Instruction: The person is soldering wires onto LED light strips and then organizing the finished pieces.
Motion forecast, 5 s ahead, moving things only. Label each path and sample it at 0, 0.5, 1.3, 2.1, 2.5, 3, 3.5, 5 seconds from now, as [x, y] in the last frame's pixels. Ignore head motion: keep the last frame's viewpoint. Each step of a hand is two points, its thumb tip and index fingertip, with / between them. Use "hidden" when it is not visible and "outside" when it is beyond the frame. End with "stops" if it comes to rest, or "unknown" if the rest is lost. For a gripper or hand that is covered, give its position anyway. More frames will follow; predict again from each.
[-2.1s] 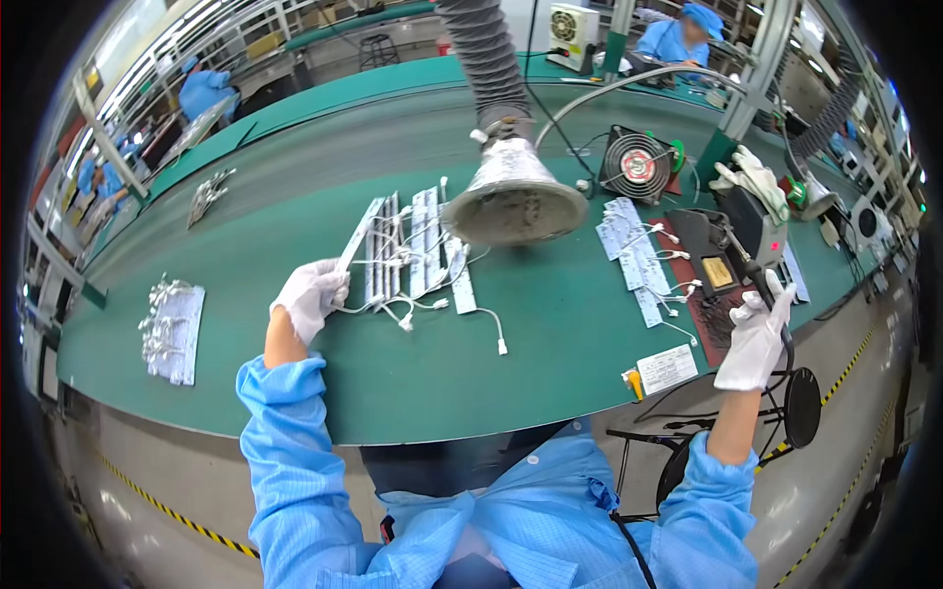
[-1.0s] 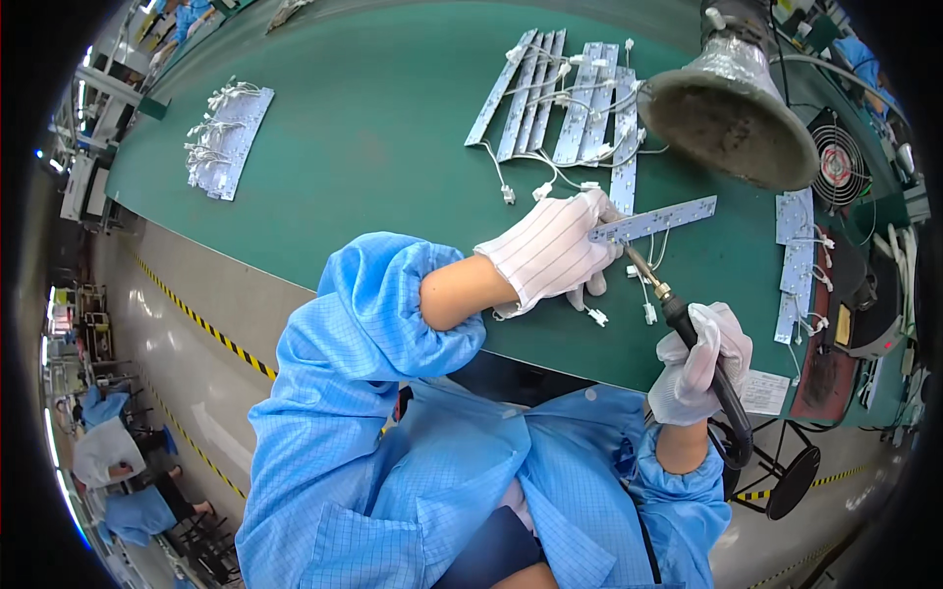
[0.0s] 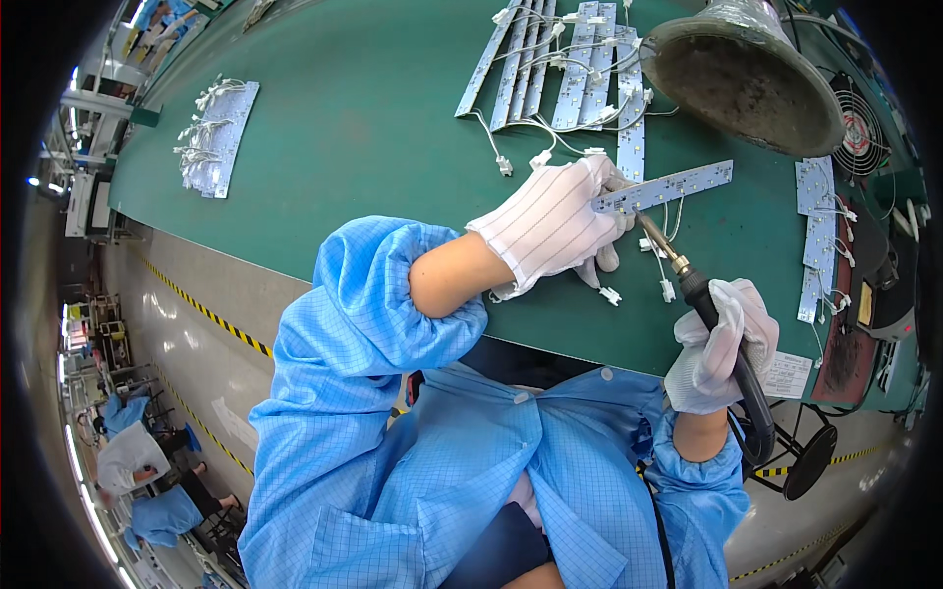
LED strip with white wires: [623, 199] [625, 199] [622, 205] [617, 223] [612, 226] [611, 223] [613, 221] [568, 279]
left hand: [618, 222]/[614, 206] [616, 223]/[614, 209] [613, 228]/[611, 206] [639, 234]/[625, 217] [637, 233]/[624, 214] [636, 231]/[621, 212] [638, 233]/[619, 210] [627, 237]/[628, 214]
right hand: [722, 313]/[720, 286] [719, 316]/[717, 293] [732, 323]/[732, 294] [743, 324]/[738, 301] [742, 324]/[735, 301] [728, 315]/[745, 308] [728, 319]/[738, 306] [740, 323]/[740, 295]

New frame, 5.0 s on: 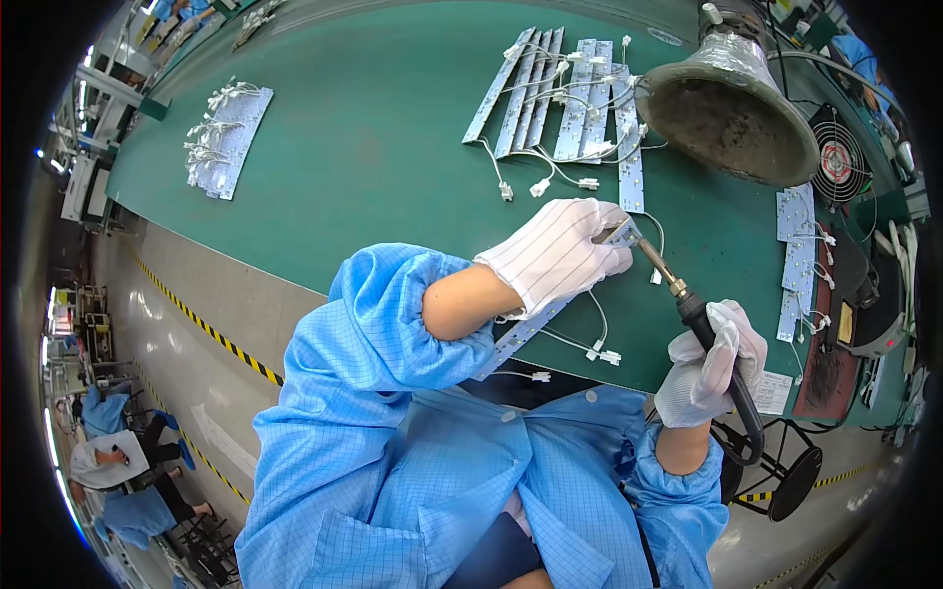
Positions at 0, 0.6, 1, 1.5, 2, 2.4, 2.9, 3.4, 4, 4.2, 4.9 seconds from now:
black-handled soldering iron: [697, 318] [703, 314] [699, 318] [700, 315] [714, 309] [718, 308] [725, 303] [783, 312] [686, 320] [686, 317] [690, 324]
LED strip with white wires: [558, 299] [559, 294] [558, 294] [558, 294] [538, 309] [363, 86] stops
LED strip with white wires: [498, 84] [498, 84] [498, 84] [498, 84] [498, 84] [498, 84] [482, 65] [574, 188] [622, 245] stops
left hand: [614, 261]/[615, 241] [618, 259]/[614, 236] [621, 257]/[614, 233] [621, 260]/[613, 231] [522, 335]/[527, 276] [371, 91]/[360, 96] [493, 90]/[472, 91] [554, 217]/[558, 194] [617, 263]/[613, 243] stops
right hand: [718, 338]/[718, 313] [712, 326]/[731, 312] [703, 322]/[730, 317] [707, 319]/[735, 311] [722, 325]/[734, 311] [730, 313]/[745, 309] [731, 313]/[745, 296] [764, 326]/[801, 333] [703, 326]/[713, 325] stops

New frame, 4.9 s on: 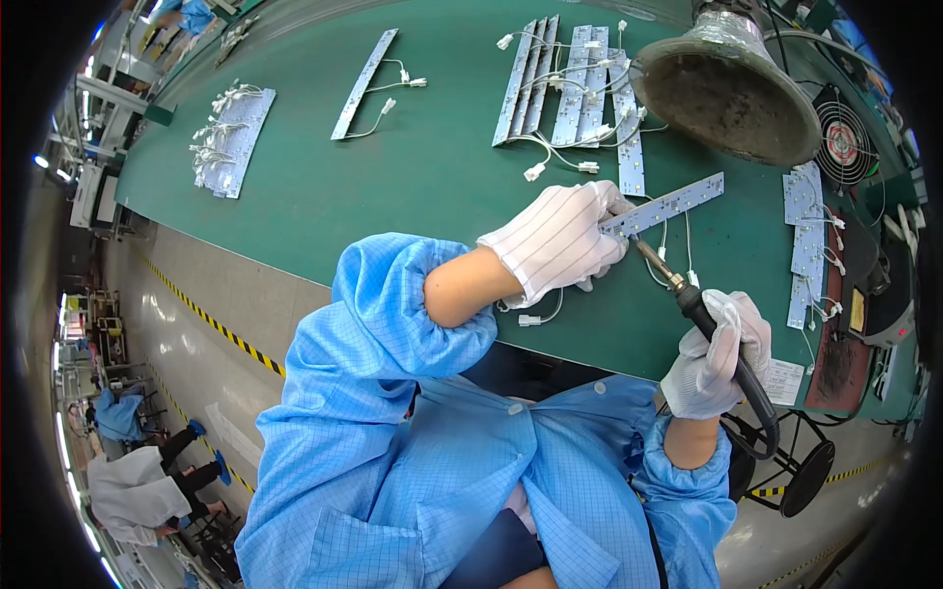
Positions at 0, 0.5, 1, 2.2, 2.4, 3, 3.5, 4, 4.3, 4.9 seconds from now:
black-handled soldering iron: [695, 309] [686, 306] [723, 309] [704, 318] [701, 314] [704, 316] [707, 317] [728, 312] [710, 318] [707, 312]
LED strip with white wires: [622, 225] [622, 226] [607, 266] [609, 248] [608, 248] [606, 247] [605, 247] [567, 294] stops
left hand: [618, 244]/[612, 225] [614, 244]/[610, 226] [591, 296]/[573, 243] [633, 257]/[624, 232] [628, 256]/[621, 236] [628, 253]/[616, 230] [627, 255]/[612, 234] [628, 260]/[601, 240] [624, 257]/[618, 234] [620, 259]/[621, 240]
right hand: [708, 309]/[723, 310] [708, 312]/[715, 313] [738, 311]/[751, 312] [729, 336]/[724, 315] [725, 325]/[732, 311] [725, 318]/[737, 322] [729, 318]/[743, 318] [742, 312]/[760, 316] [725, 326]/[747, 324] [712, 323]/[740, 315]

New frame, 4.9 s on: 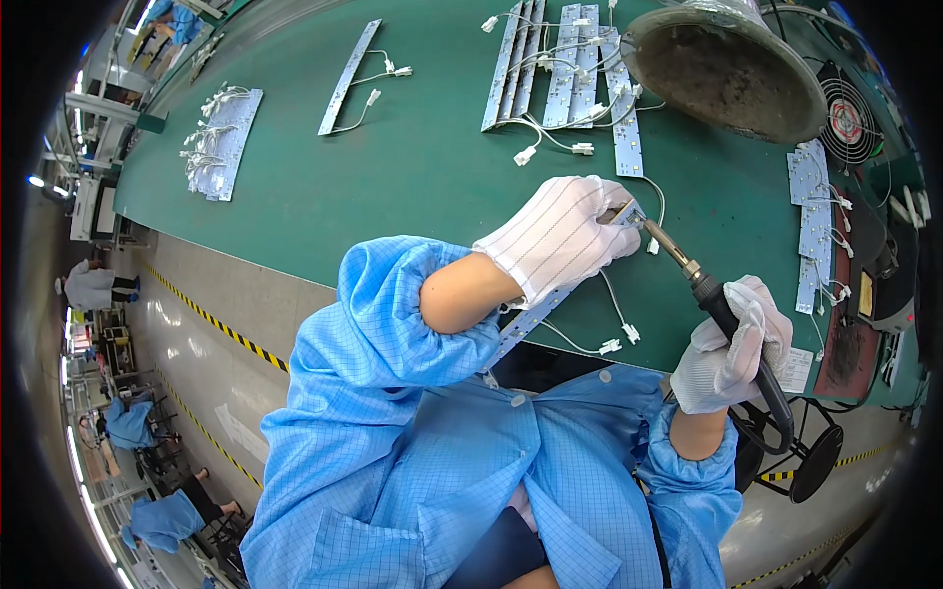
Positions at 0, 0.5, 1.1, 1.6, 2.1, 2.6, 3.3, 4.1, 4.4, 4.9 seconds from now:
black-handled soldering iron: [713, 299] [718, 299] [717, 300] [716, 300] [729, 290] [730, 286] [734, 280] [779, 272] [781, 257] [703, 292]
LED strip with white wires: [564, 284] [561, 284] [565, 281] [562, 282] [553, 274] [308, 75] [340, 76] stops
LED strip with white wires: [501, 68] [501, 68] [501, 68] [501, 68] [501, 68] [501, 68] [507, 52] [514, 34] [601, 229] [621, 213]
left hand: [621, 244]/[622, 224] [631, 241]/[614, 218] [632, 238]/[610, 217] [632, 239]/[612, 216] [574, 284]/[560, 217] [334, 80]/[317, 82] [531, 84]/[483, 79] [464, 120]/[500, 89] [620, 262]/[627, 218] [621, 231]/[617, 199]
right hand: [719, 310]/[749, 303] [735, 307]/[749, 297] [738, 308]/[756, 304] [734, 307]/[756, 298] [746, 291]/[767, 291] [753, 298]/[769, 290] [748, 286]/[762, 274] [767, 294]/[806, 281] [781, 289]/[790, 255] [717, 291]/[732, 296]

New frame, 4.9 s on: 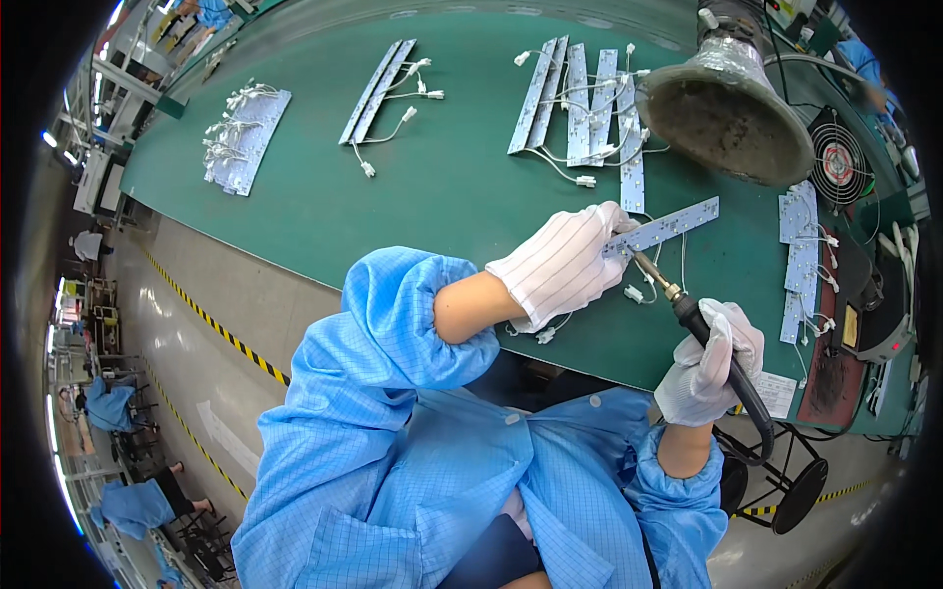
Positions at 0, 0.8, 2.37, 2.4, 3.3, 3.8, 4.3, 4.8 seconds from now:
black-handled soldering iron: [693, 318] [689, 315] [722, 321] [721, 319] [698, 320] [693, 319] [698, 321] [705, 322]
LED strip with white wires: [622, 244] [622, 246] [600, 288] [599, 289] [613, 256] stops
left hand: [620, 261]/[618, 233] [616, 262]/[616, 229] [562, 318]/[544, 251] [570, 319]/[550, 252] [632, 266]/[618, 250] [629, 266]/[618, 246] [632, 261]/[610, 249] [630, 270]/[608, 244]
right hand: [705, 318]/[718, 320] [697, 320]/[721, 312] [732, 318]/[755, 325] [732, 318]/[754, 325] [702, 329]/[731, 320] [699, 327]/[726, 320] [704, 324]/[727, 324] [715, 325]/[737, 321]

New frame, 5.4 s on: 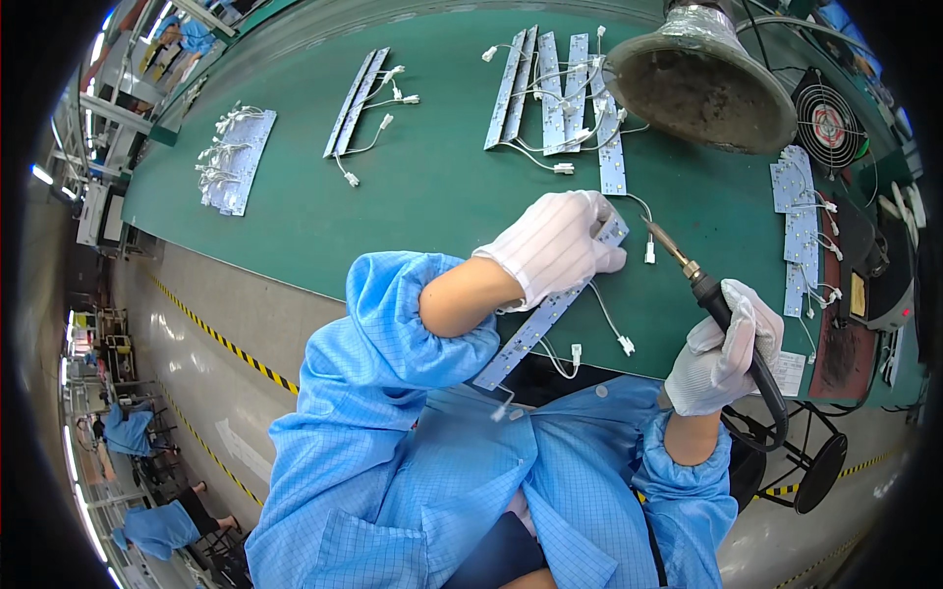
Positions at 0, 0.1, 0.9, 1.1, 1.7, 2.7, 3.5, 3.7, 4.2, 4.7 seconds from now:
black-handled soldering iron: [712, 299] [700, 302] [694, 305] [693, 303] [697, 306] [720, 293] [718, 289] [716, 286] [757, 278] [697, 303]
LED strip with white wires: [553, 303] [553, 303] [557, 291] [557, 290] [554, 295] [409, 193] [338, 105] stops
LED strip with white wires: [505, 90] [505, 90] [505, 90] [505, 90] [505, 90] [505, 90] [505, 90] [513, 75] [485, 36] [614, 233]
left hand: [622, 263]/[598, 232] [613, 261]/[597, 237] [614, 255]/[605, 235] [617, 256]/[602, 238] [619, 250]/[595, 236] [416, 195]/[411, 171] [485, 94]/[466, 98] [536, 116]/[496, 104] [476, 111]/[491, 88] [618, 250]/[610, 222]
right hand: [726, 300]/[744, 301] [717, 305]/[735, 304] [698, 309]/[727, 301] [699, 307]/[727, 299] [714, 299]/[727, 307] [739, 301]/[749, 288] [732, 289]/[739, 279] [730, 291]/[740, 277] [745, 298]/[785, 285] [716, 299]/[730, 300]

